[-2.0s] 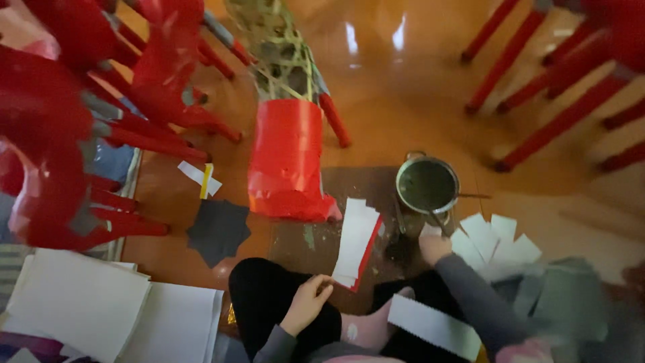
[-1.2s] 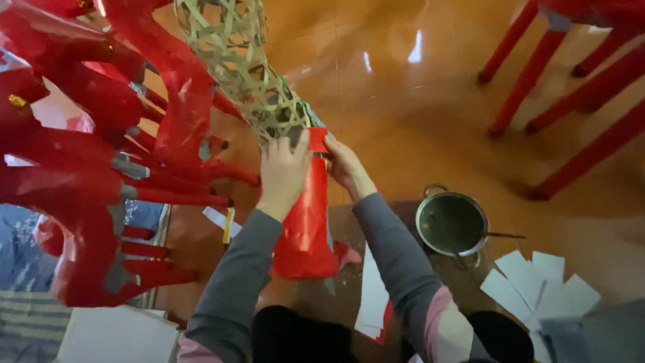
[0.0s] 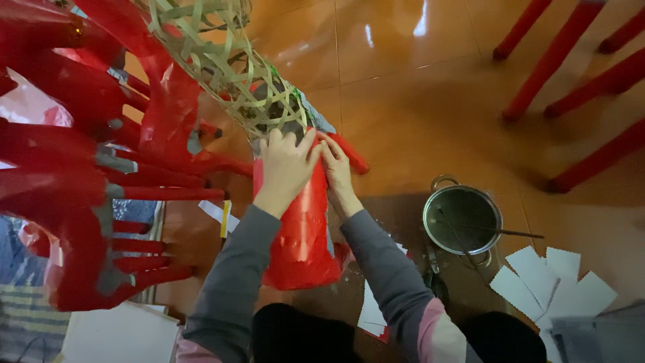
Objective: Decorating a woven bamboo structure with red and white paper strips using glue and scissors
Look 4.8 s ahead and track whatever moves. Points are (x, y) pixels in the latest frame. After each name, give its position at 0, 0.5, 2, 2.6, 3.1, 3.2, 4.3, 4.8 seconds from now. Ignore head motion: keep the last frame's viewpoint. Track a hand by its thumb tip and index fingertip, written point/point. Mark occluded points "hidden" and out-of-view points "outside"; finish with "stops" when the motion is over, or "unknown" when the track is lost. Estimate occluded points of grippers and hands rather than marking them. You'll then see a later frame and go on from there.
woven bamboo horse frame partly covered in red paper: (280, 136) (278, 133) (307, 233) (307, 233) (307, 233) (307, 233) (279, 147) (288, 145)
red and white paper strip: (314, 143) (313, 144) (306, 177) hidden hidden hidden hidden hidden
red and white paper strip with serrated edge: outside outside outside outside (410, 356) (401, 358) (297, 152) (303, 148)
left hand: (316, 145)/(313, 131) (309, 138)/(311, 125) (319, 221)/(320, 204) (389, 345)/(396, 329) outside/(409, 322) outside/(406, 328) (257, 143)/(266, 140) (274, 141)/(277, 141)
right hand: (322, 142)/(320, 134) (326, 143)/(324, 129) (404, 220)/(401, 205) outside (435, 343)/(434, 332) (426, 337)/(426, 327) (345, 125)/(347, 131) (345, 134)/(346, 147)

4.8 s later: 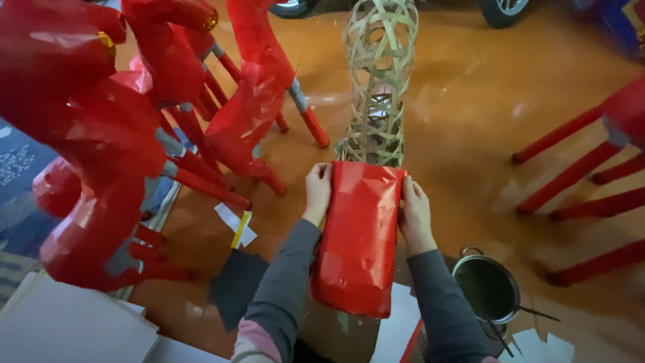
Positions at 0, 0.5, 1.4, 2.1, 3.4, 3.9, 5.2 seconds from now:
woven bamboo horse frame partly covered in red paper: (369, 169) (374, 173) (323, 210) (304, 217) (417, 193) (418, 195) (440, 183)
red and white paper strip with serrated edge: (369, 176) (365, 182) (315, 223) (313, 234) hidden hidden hidden
left hand: (330, 164)/(331, 165) (332, 168)/(331, 162) (296, 209)/(311, 214) (285, 272)/(308, 272) (364, 257)/(367, 256) (370, 261)/(369, 241) (377, 248)/(370, 217)
right hand: (409, 175)/(404, 186) (413, 189)/(399, 188) (369, 207)/(350, 210) (365, 228)/(364, 198) (432, 128)/(446, 105) (456, 200)/(463, 178) (451, 251)/(460, 226)

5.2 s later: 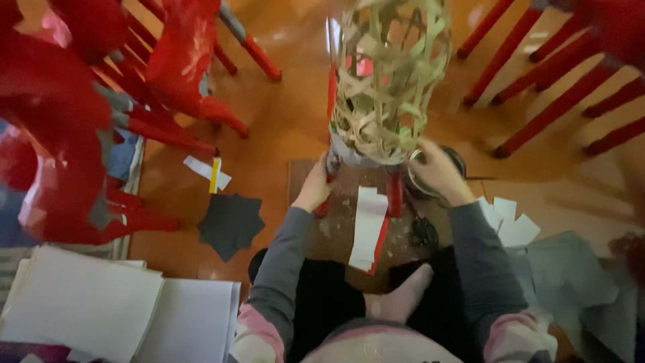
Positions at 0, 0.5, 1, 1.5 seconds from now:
woven bamboo horse frame partly covered in red paper: (383, 96) (364, 92) (369, 85) (370, 86)
left hand: (339, 180)/(326, 150) (331, 167)/(324, 130) (334, 166)/(328, 126) (335, 166)/(328, 126)
right hand: (406, 164)/(412, 138) (349, 48)/outside (439, 107)/(433, 88) (372, 151)/(382, 126)

